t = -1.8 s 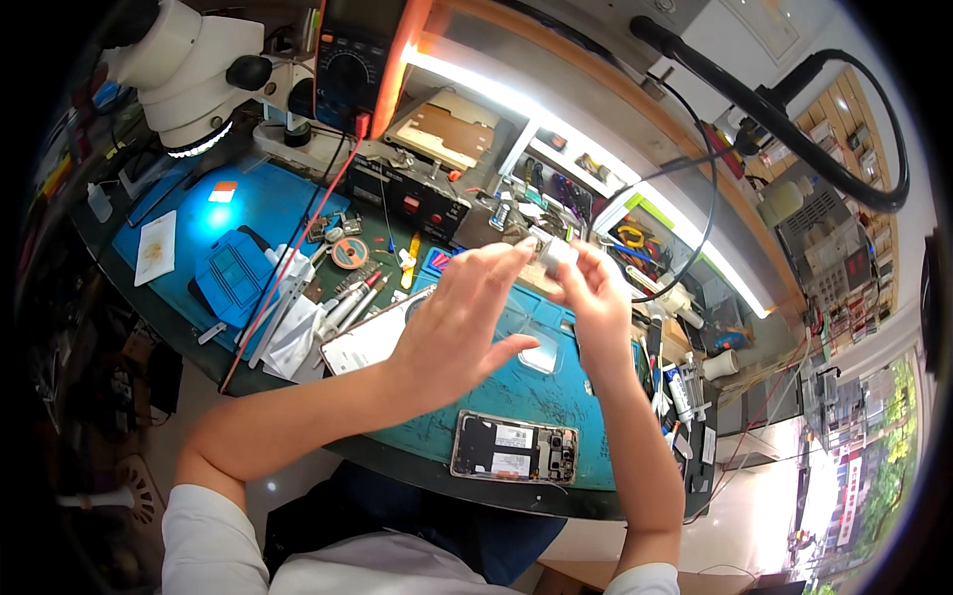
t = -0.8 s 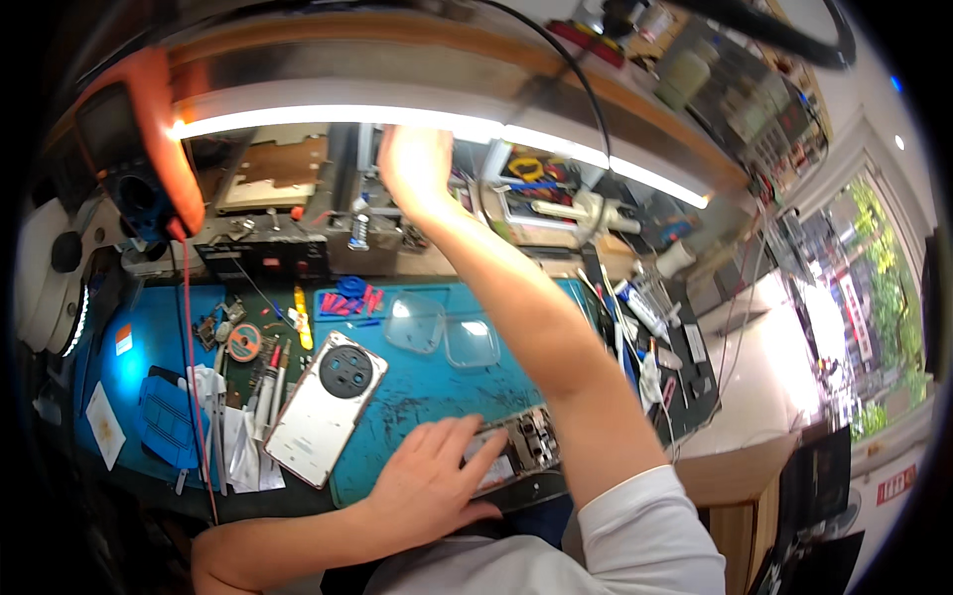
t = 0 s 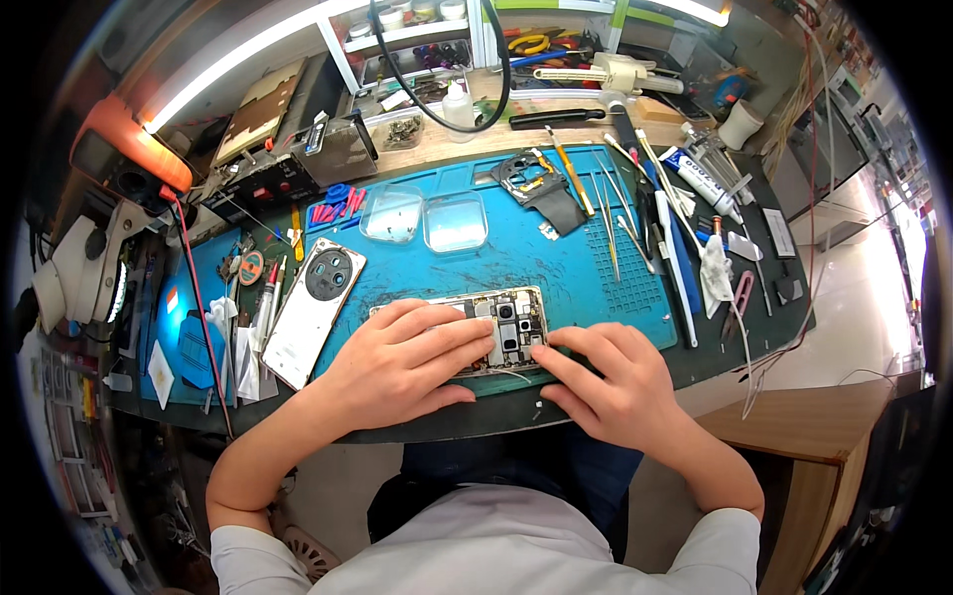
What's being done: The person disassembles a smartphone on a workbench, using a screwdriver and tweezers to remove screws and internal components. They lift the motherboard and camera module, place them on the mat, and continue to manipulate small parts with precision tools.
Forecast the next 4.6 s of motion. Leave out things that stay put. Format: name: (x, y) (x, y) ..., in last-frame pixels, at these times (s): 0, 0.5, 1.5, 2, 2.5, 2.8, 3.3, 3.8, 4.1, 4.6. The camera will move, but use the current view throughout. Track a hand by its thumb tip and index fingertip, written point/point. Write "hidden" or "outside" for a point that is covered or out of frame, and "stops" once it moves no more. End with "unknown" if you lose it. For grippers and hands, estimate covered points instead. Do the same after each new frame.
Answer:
thin metal precision tool with yellow band: (610, 241) (610, 241) (610, 241) (610, 241) (610, 241) (610, 241) (610, 241) (608, 215) (686, 225) (675, 249)
left hand: (466, 395)/(492, 343) (458, 384)/(490, 346) (459, 387)/(488, 347) (455, 380)/(488, 324) (456, 375)/(495, 321) (456, 379)/(495, 330) (450, 382)/(491, 343) (455, 381)/(488, 336) stops
right hand: (553, 390)/(545, 353) (549, 409)/(539, 361) (676, 303)/(680, 277) (686, 293)/(689, 270) (686, 286)/(692, 263) (687, 291)/(694, 264) (683, 296)/(685, 282) (617, 249)/(622, 218) (717, 225)/(727, 195) (676, 232)/(652, 236)

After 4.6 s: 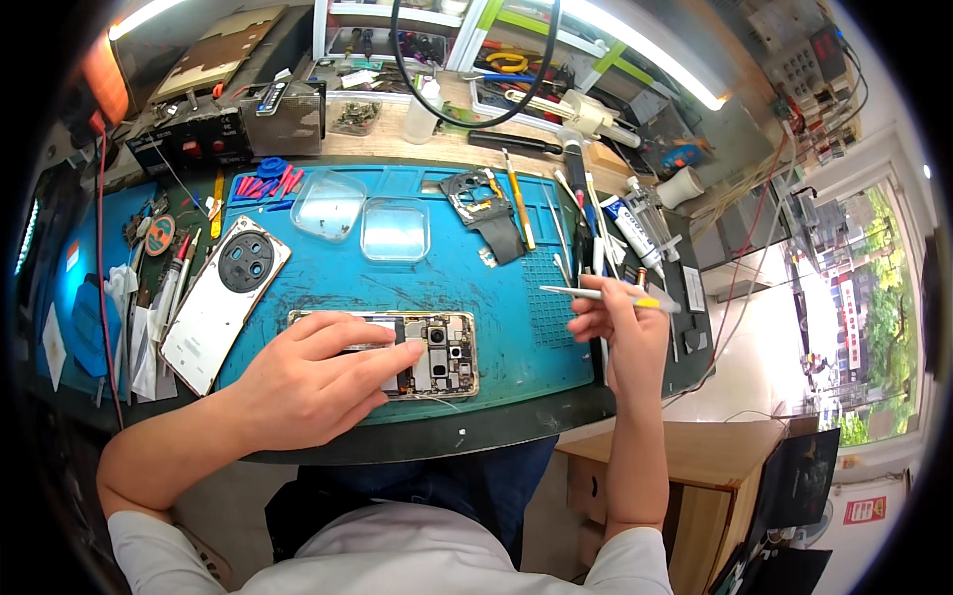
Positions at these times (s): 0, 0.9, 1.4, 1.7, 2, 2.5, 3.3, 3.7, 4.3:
thin metal precision tool with yellow band: (610, 297) (546, 375) (547, 377) (547, 378) (546, 377) (553, 351) (552, 341) stops
right hand: (610, 280)/(584, 278) (517, 372)/(507, 369) (518, 371)/(506, 369) (519, 373)/(506, 368) (519, 371)/(506, 369) (548, 348)/(544, 319) (688, 268)/(687, 258) (688, 294)/(684, 275) (479, 83)/(484, 85)

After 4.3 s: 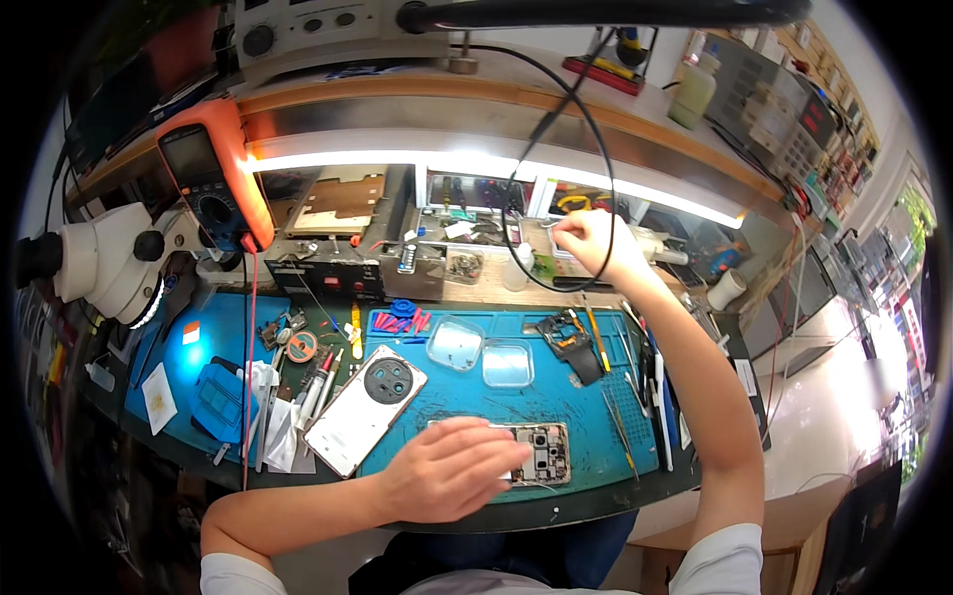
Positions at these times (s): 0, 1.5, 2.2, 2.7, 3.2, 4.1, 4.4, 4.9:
blue precision screwdriver: hidden (488, 379) (571, 326) (524, 338) (515, 337) (511, 341) (599, 325) (576, 321)
left hand: (501, 481)/(525, 447) (462, 352)/(474, 323) (453, 404)/(474, 371) (445, 396)/(448, 387) (449, 395)/(447, 387) (467, 365)/(460, 356) (461, 361)/(452, 356) (455, 382)/(458, 374)
right hand: (556, 236)/(559, 234) (542, 419)/(523, 386) (551, 325)/(549, 319) (514, 350)/(536, 301) (506, 350)/(524, 295) (500, 354)/(523, 297) (581, 330)/(593, 278) (561, 341)/(577, 297)

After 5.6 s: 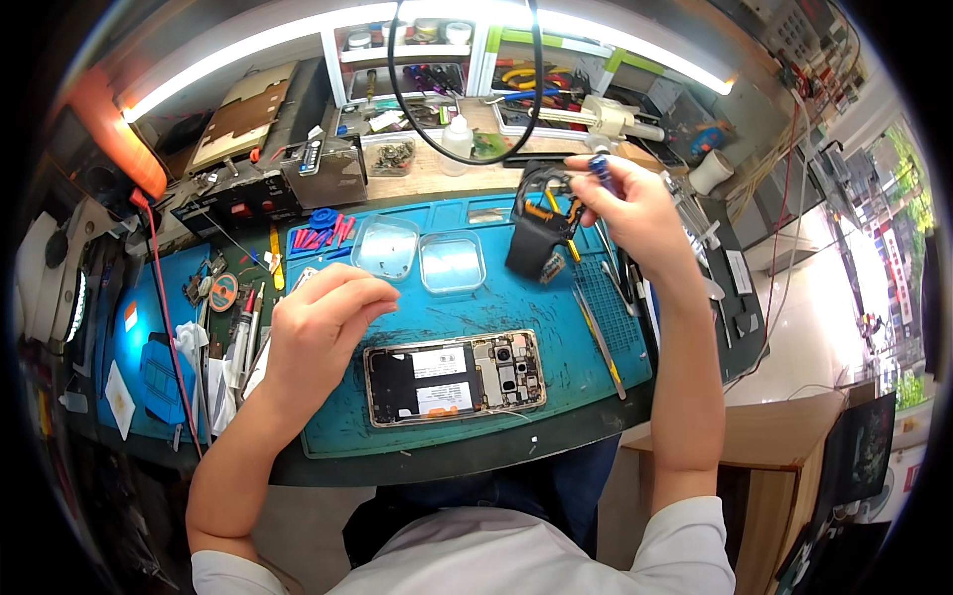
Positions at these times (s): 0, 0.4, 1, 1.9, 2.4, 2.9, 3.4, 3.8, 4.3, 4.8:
blue precision screwdriver: (602, 170) (579, 401) (560, 376) (545, 375) (544, 375) (545, 375) (543, 382) (539, 394) (540, 383) (572, 429)
black motherboard cover with orange flex cable: (543, 223) (488, 385) (488, 374) (485, 383) (485, 383) (487, 383) (489, 384) (481, 388) (492, 383) (489, 384)
left hand: (386, 310)/(391, 297) (455, 396)/(462, 387) (463, 372)/(466, 363) (451, 385)/(458, 369) (454, 387)/(459, 370) (456, 387)/(460, 369) (458, 384)/(462, 366) (448, 381)/(454, 366) (460, 382)/(462, 364) (460, 375)/(467, 359)
right hand: (573, 188)/(568, 173) (546, 415)/(549, 338) (533, 415)/(530, 338) (527, 418)/(520, 335) (527, 419)/(519, 339) (528, 418)/(519, 336) (529, 416)/(523, 341) (524, 417)/(524, 341) (528, 418)/(531, 337) (521, 435)/(524, 351)

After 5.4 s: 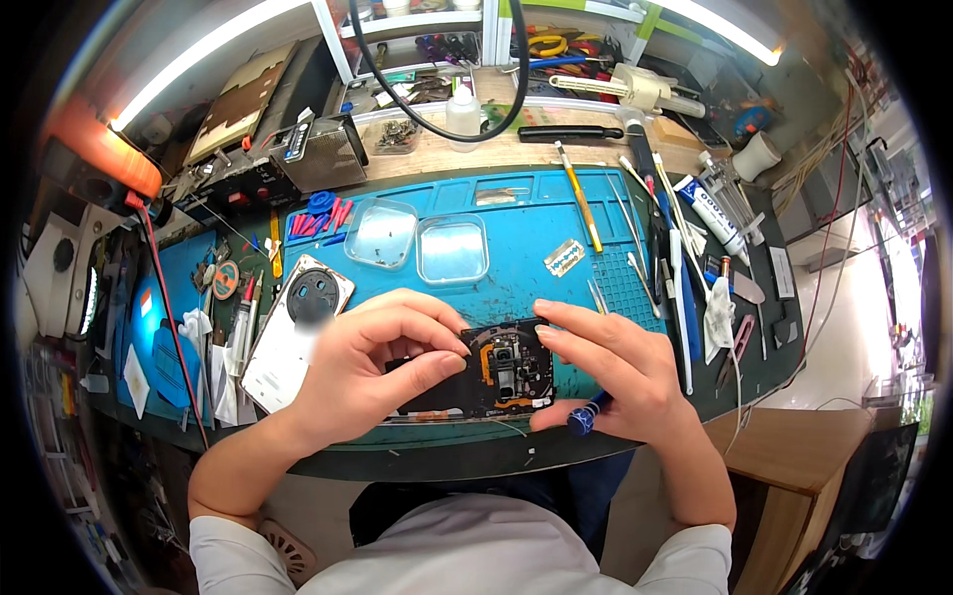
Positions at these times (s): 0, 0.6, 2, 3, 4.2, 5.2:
blue precision screwdriver: (585, 416) (590, 313) (580, 401) (572, 417) (619, 367) (591, 399)
black motherboard cover with orange flex cable: (482, 369) (469, 342) (491, 374) (489, 377) (501, 309) (487, 365)
left hand: (450, 363)/(458, 350) (417, 326)/(441, 332) (462, 366)/(466, 357) (461, 373)/(464, 362) (403, 308)/(411, 290) (447, 345)/(451, 317)
right hand: (533, 420)/(546, 332) (519, 320)/(540, 355) (541, 408)/(537, 339) (537, 421)/(535, 349) (558, 363)/(580, 276) (535, 418)/(545, 321)

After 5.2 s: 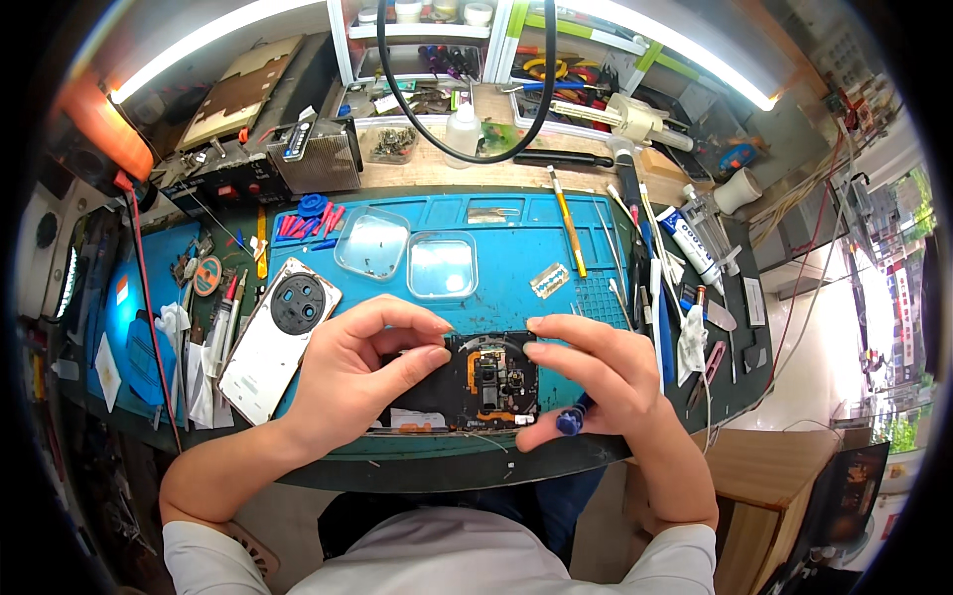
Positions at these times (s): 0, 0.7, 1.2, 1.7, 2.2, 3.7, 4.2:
blue precision screwdriver: (573, 416) (559, 360) (558, 342) (559, 342) (566, 339) (565, 423) (559, 421)
black motherboard cover with orange flex cable: (474, 381) (428, 355) (431, 347) (435, 346) (439, 347) (480, 391) (479, 391)
left hand: (434, 359)/(439, 331) (402, 350)/(427, 335) (409, 356)/(434, 338) (409, 359)/(435, 337) (410, 352)/(431, 334) (446, 380)/(456, 362) (444, 387)/(457, 370)
right hand: (518, 433)/(533, 340) (502, 346)/(492, 326) (501, 337)/(507, 329) (502, 336)/(510, 327) (504, 334)/(507, 319) (532, 429)/(521, 354) (527, 431)/(519, 366)

